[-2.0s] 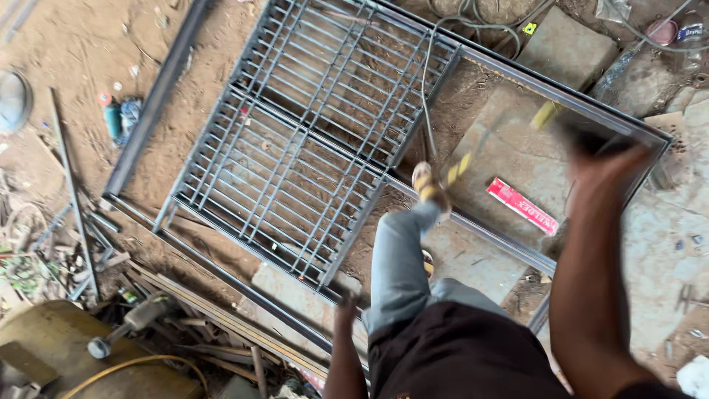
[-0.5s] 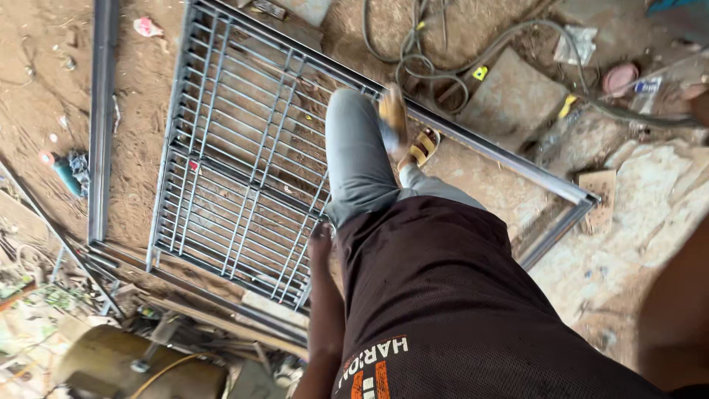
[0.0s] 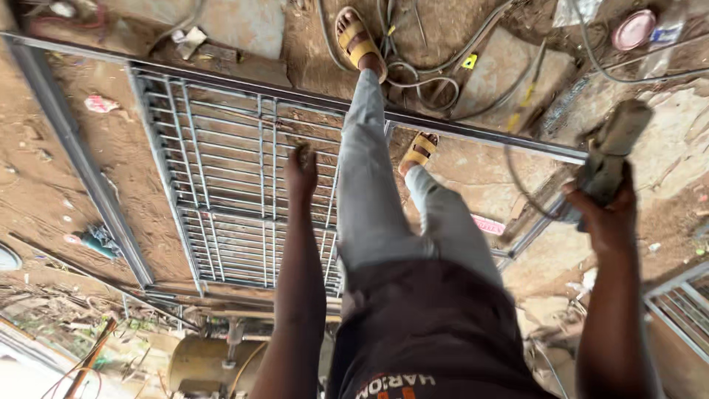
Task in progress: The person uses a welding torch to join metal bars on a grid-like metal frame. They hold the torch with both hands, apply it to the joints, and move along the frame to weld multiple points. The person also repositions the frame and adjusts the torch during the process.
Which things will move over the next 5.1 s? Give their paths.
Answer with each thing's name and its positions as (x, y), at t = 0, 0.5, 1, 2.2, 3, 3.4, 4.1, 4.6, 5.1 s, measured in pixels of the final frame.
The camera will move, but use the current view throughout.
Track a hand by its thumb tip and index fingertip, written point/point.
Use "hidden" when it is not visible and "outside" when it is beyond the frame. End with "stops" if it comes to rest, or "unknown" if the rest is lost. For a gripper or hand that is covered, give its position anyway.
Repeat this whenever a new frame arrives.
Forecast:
welding electrode holder with cable: (609, 153) (523, 202) (524, 208) outside outside outside outside outside outside
left hand: (317, 148)/(311, 142) (417, 47)/(411, 41) unknown
right hand: (565, 193)/(599, 160) (495, 218)/(517, 201) (492, 222)/(514, 206) (499, 28)/outside outside outside outside outside outside

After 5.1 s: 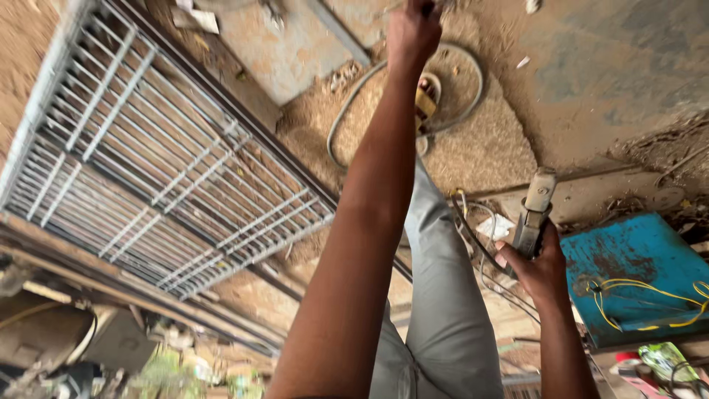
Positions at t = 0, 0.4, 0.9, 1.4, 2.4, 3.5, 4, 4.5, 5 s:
welding electrode holder with cable: (534, 216) (529, 225) (530, 205) (412, 272) (396, 279) (346, 329) (319, 393) outside (352, 378)
bunch of welding rods: hidden hidden (398, 43) (343, 268) (290, 280) outside (303, 387) (316, 394) outside
single welding rod: hidden hidden hidden hidden hidden hidden hidden (313, 387) outside
left hand: outside outside (355, 85)/(352, 93) (319, 279)/(317, 279) (363, 303)/(340, 277) outside (326, 392)/(327, 391) outside/(336, 398) outside
right hand: (500, 245)/(529, 215) (496, 255)/(527, 228) (496, 235)/(524, 204) (454, 300)/(417, 251) (447, 325)/(415, 267) (369, 345)/(351, 317) outside/(327, 382) outside/(335, 389) (371, 397)/(358, 366)

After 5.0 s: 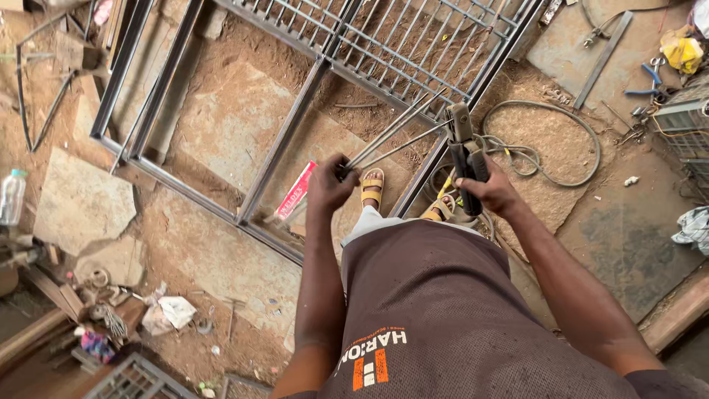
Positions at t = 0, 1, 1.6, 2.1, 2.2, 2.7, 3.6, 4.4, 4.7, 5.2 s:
welding electrode holder with cable: (466, 157) (469, 93) (441, 37) outside outside outside outside outside outside outside
bunch of welding rods: (371, 150) (162, 131) (182, 113) (111, 85) (107, 70) outside outside (209, 3) outside outside
single welding rod: (403, 145) (374, 63) outside outside outside outside outside outside outside outside
left hand: (359, 171)/(351, 171) (198, 157)/(206, 161) (208, 128)/(219, 133) (145, 89)/(164, 97) (143, 79)/(163, 86) outside/(138, 0) outside outside outside outside
right hand: (461, 185)/(462, 164) (455, 94)/(466, 94) (422, 58)/(436, 49) outside outside outside outside outside outside outside

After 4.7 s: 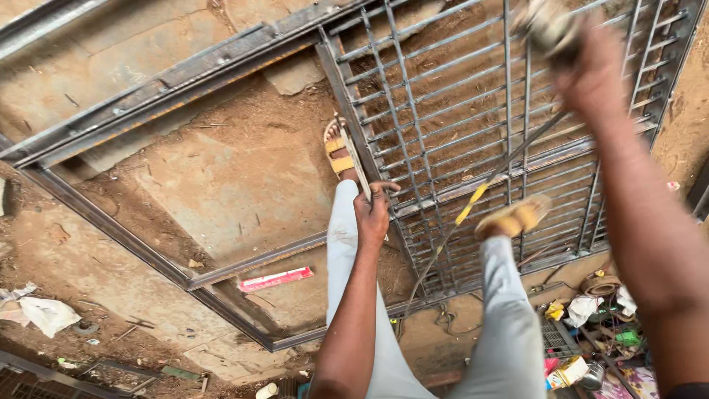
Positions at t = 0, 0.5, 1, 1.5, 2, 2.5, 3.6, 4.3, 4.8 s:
welding electrode holder with cable: (552, 31) (526, 105) (503, 114) (592, 77) (559, 84) (510, 100) (507, 98) (538, 88) (511, 97)
bunch of welding rods: (359, 172) (461, 157) (483, 149) (531, 124) (535, 114) (500, 110) (497, 103) (521, 109) (500, 104)
single welding rod: (488, 64) (524, 42) (500, 56) (526, 46) (555, 35) (509, 48) (508, 47) (535, 37) (510, 46)
left hand: (378, 185)/(396, 190) (480, 161)/(490, 161) (501, 149)/(510, 159) (537, 127)/(532, 109) (529, 138)/(517, 119) (505, 147)/(499, 141) (504, 141)/(501, 142) (519, 144)/(509, 131) (507, 143)/(501, 138)
right hand: (556, 63)/(569, 29) (519, 136)/(551, 101) (500, 141)/(525, 120) (556, 86)/(562, 79) (518, 111)/(545, 89) (492, 130)/(522, 116) (493, 128)/(521, 116) (507, 120)/(536, 96) (493, 127)/(522, 109)

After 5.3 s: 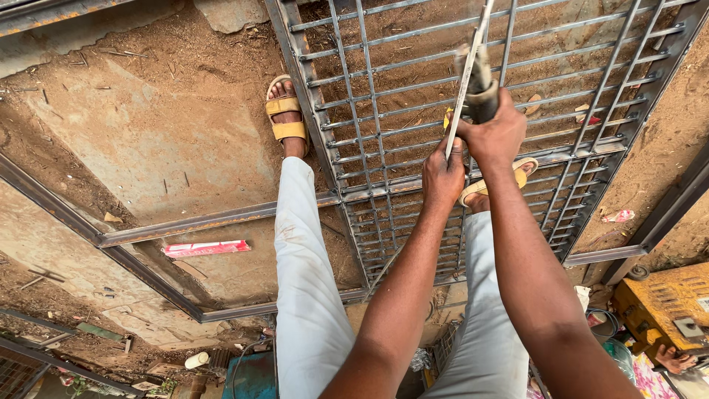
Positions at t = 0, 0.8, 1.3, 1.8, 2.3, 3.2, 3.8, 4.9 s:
welding electrode holder with cable: (477, 83) (471, 95) (470, 91) (468, 89) (538, 94) (442, 115) (447, 116) (445, 110)
bunch of welding rods: (462, 91) (449, 101) (450, 95) (448, 95) (471, 107) (400, 120) (391, 122) (383, 122)
single welding rod: (485, 20) (478, 34) (475, 31) (474, 31) (556, 20) (459, 37) stops
left hand: (461, 138)/(458, 132) (457, 144)/(455, 135) (456, 139)/(456, 137) (454, 136)/(456, 137) (463, 149)/(467, 136) (407, 147)/(414, 131) (398, 149)/(408, 133) (390, 149)/(402, 134)
right hand: (453, 114)/(484, 97) (445, 122)/(480, 109) (445, 119)/(480, 107) (443, 117)/(478, 108) (496, 109)/(523, 96) (426, 130)/(456, 126) (431, 131)/(458, 123) (428, 127)/(454, 118)

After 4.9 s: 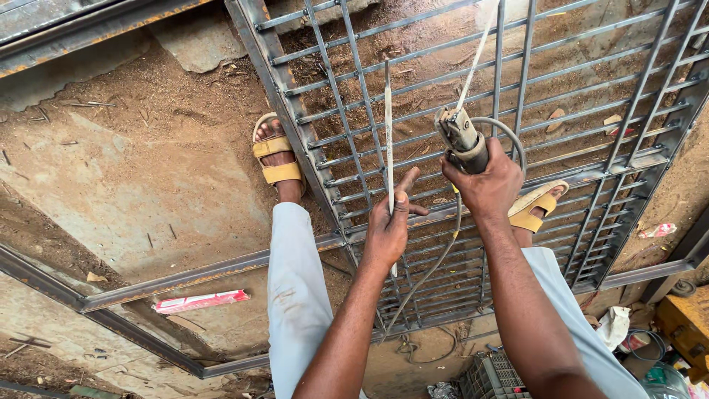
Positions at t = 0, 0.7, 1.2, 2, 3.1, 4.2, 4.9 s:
welding electrode holder with cable: (462, 140) (463, 136) (463, 135) (442, 151) (439, 148) (438, 144) (572, 195)
single welding rod: (476, 55) (475, 57) (480, 50) (452, 60) (450, 60) (449, 56) (586, 87)
right hand: (443, 161)/(474, 149) (441, 158)/(474, 152) (441, 157)/(473, 150) (429, 169)/(457, 161) (425, 166)/(454, 159) (424, 162)/(454, 159) (526, 217)/(568, 184)

